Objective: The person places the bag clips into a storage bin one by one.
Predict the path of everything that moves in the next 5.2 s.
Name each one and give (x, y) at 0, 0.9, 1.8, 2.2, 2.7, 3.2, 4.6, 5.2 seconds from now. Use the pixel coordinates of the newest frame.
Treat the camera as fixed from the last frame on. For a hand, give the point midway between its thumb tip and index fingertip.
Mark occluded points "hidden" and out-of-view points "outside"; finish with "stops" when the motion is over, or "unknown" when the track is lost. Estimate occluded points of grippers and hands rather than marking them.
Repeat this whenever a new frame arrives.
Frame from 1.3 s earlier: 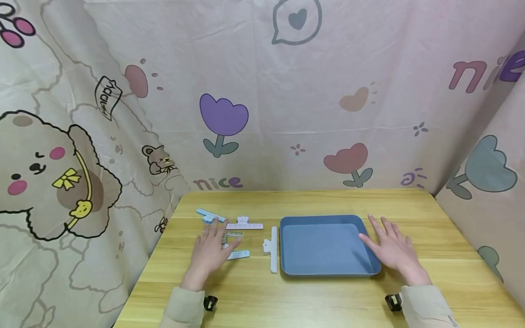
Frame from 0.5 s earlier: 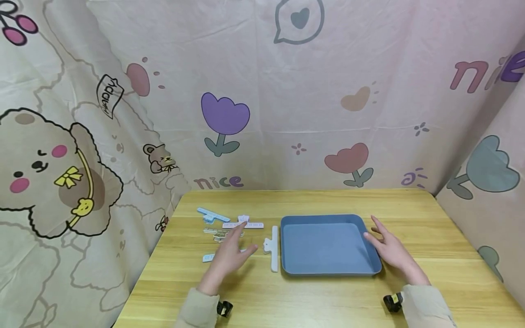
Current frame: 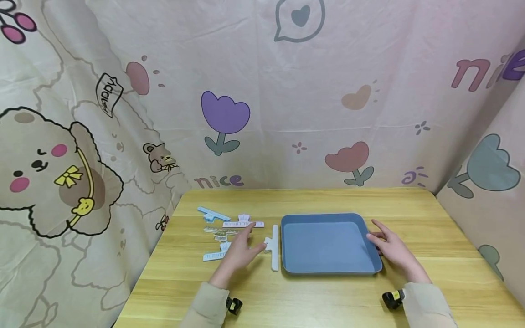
white bag clip: (274, 247) (274, 247) (274, 246) (271, 246) (263, 239) (281, 236) (335, 242) (345, 245)
left hand: (255, 235) (259, 239) (263, 244) (259, 243) (250, 236) (268, 232) (326, 237) (335, 241)

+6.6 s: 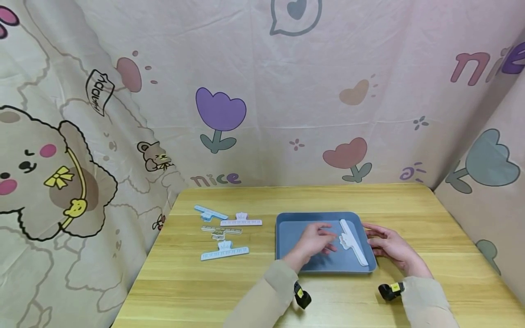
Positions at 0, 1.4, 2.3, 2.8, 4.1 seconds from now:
left hand: (331, 233) (239, 230) (203, 236) (212, 242) (219, 251)

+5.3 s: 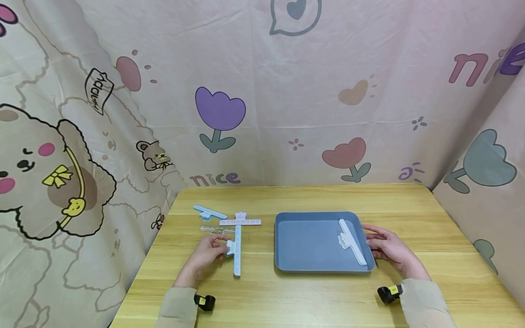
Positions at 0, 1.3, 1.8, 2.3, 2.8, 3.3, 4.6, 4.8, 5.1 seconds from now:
long light blue bag clip: (236, 250) (264, 236) (283, 235) (300, 232) (314, 233) (320, 234) (335, 241) stops
left hand: (222, 247) (250, 234) (269, 232) (288, 230) (303, 231) (311, 232) (326, 237) (325, 236) (320, 233)

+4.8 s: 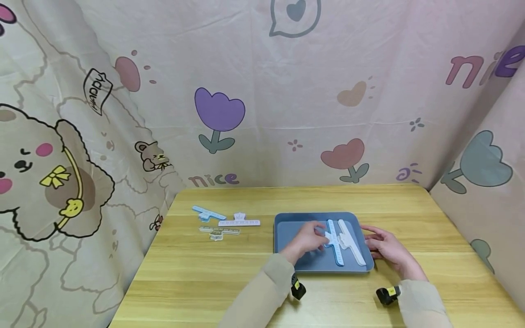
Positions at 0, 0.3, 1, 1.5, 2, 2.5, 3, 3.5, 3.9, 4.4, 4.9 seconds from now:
left hand: (324, 236) (319, 233) (289, 223) (251, 224) (221, 225) (203, 231) (203, 232) (209, 233) (211, 233) stops

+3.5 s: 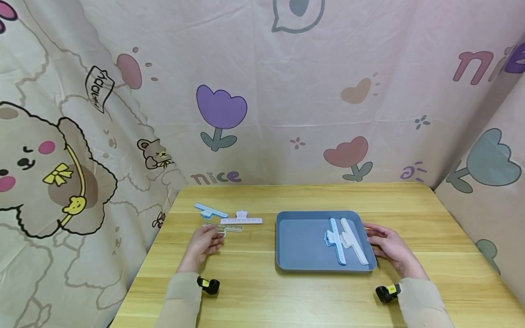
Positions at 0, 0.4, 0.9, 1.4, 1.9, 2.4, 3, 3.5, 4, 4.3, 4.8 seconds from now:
transparent bag clip: (222, 230) (223, 229) (225, 232) (228, 232) (231, 233) (234, 231) (243, 227) (262, 224) (287, 224) (302, 228) (314, 235)
left hand: (211, 231) (213, 231) (214, 234) (215, 234) (217, 230) (220, 229) (227, 226) (247, 221) (273, 220) (289, 224) (304, 231)

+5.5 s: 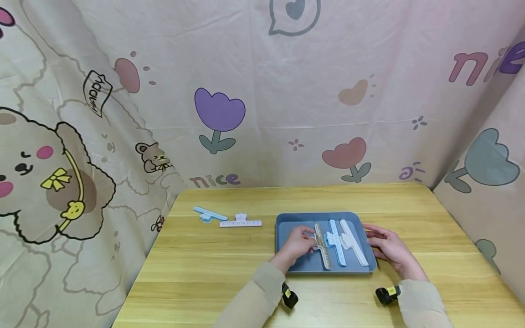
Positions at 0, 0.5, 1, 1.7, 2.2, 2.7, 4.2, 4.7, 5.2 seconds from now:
pale lavender bag clip: (240, 222) (240, 222) (240, 222) (240, 222) (240, 222) (240, 222) (244, 233) stops
left hand: (313, 240) (311, 241) (303, 237) (266, 227) (242, 223) (229, 222) (230, 229) (234, 232) (235, 231)

